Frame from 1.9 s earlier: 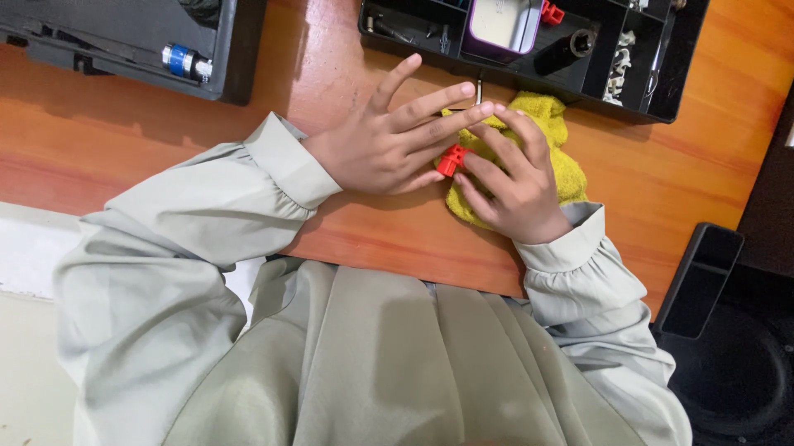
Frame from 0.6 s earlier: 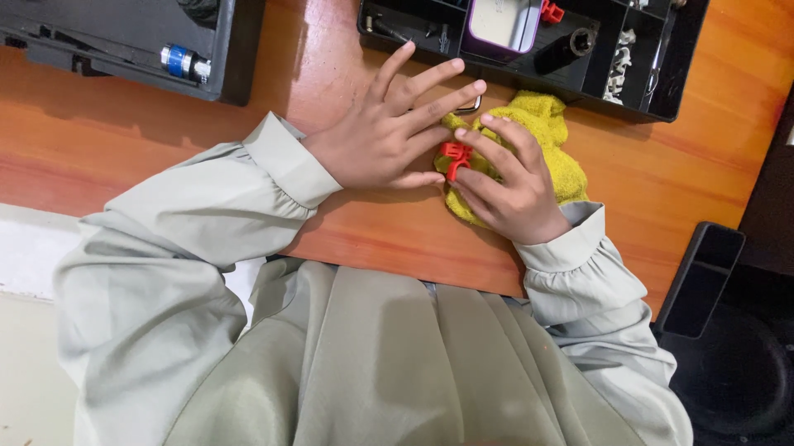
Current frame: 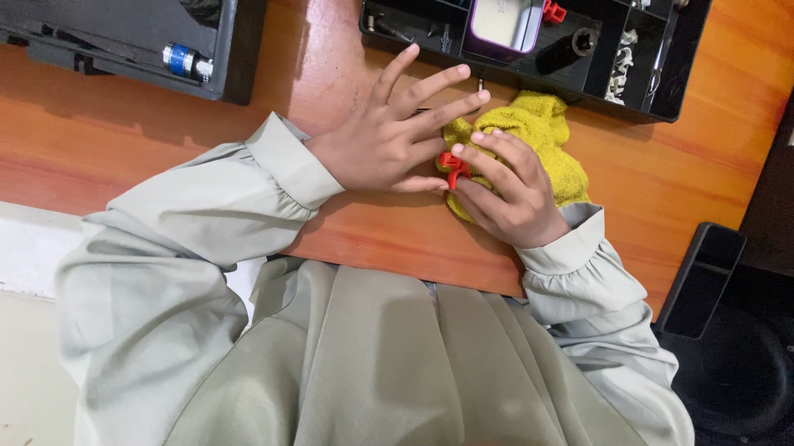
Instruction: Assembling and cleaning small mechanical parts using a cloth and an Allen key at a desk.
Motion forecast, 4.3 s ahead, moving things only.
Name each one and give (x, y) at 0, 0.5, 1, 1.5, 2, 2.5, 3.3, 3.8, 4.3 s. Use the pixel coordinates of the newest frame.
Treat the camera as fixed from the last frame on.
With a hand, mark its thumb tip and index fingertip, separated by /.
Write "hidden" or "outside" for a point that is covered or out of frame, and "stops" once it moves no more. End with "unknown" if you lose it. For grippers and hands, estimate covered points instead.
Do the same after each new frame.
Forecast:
red plastic clip: (454, 167) (447, 167) (446, 165) (447, 165) (449, 173) (453, 172) (451, 181) (438, 107) (432, 101)
left hand: (440, 181)/(430, 141) (439, 177)/(431, 140) (439, 183)/(434, 135) (441, 187)/(446, 131) (430, 187)/(446, 141) (421, 160)/(458, 131) (426, 170)/(473, 134) (410, 136)/(414, 90) (411, 130)/(415, 79)
right hand: (455, 184)/(458, 182) (451, 187)/(451, 175) (449, 183)/(466, 154) (446, 189)/(461, 143) (447, 193)/(459, 150) (455, 182)/(465, 147) (457, 187)/(462, 152) (466, 172)/(477, 133) (475, 167)/(477, 123)

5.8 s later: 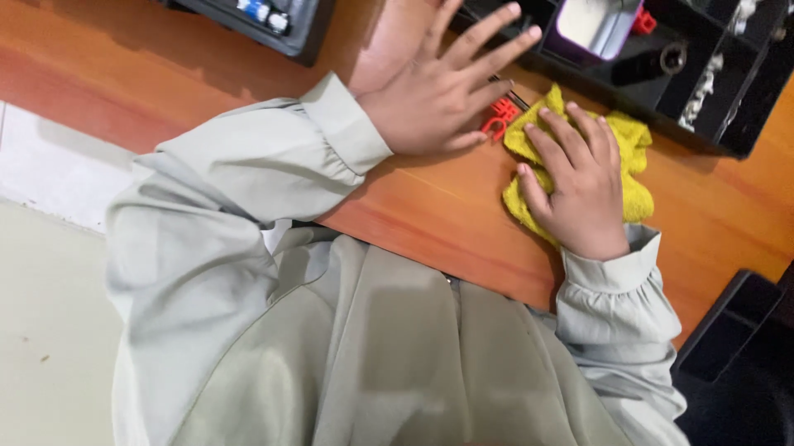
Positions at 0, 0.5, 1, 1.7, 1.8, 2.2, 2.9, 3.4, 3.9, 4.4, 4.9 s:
red plastic clip: (500, 119) (491, 131) (495, 132) (452, 132) stops
yellow cloth: (577, 164) (561, 179) (567, 180) (560, 134) (554, 128) (549, 127) (553, 125) (556, 127) (567, 122) (575, 112) (576, 116)
black compartment organizer tray: (639, 43) (639, 43) (639, 43) (639, 43) (639, 43) (639, 43) outside outside (570, 24) stops
left hand: (472, 131)/(489, 87) (477, 148)/(494, 106) (484, 143)/(505, 102) (439, 82)/(450, 45) (429, 63)/(437, 27) (420, 44)/(421, 32) (422, 46)/(420, 33) (420, 44)/(424, 32) (439, 86)/(452, 65) (440, 94)/(444, 83) (446, 90)/(441, 78)
right hand: (522, 169)/(529, 130) (513, 177)/(518, 140) (518, 177)/(532, 130) (511, 154)/(519, 117) (524, 142)/(541, 101) (524, 140)/(551, 94) (527, 141)/(539, 106) (528, 143)/(538, 111) (530, 151)/(525, 128) (515, 141)/(517, 106) (515, 143)/(518, 111)

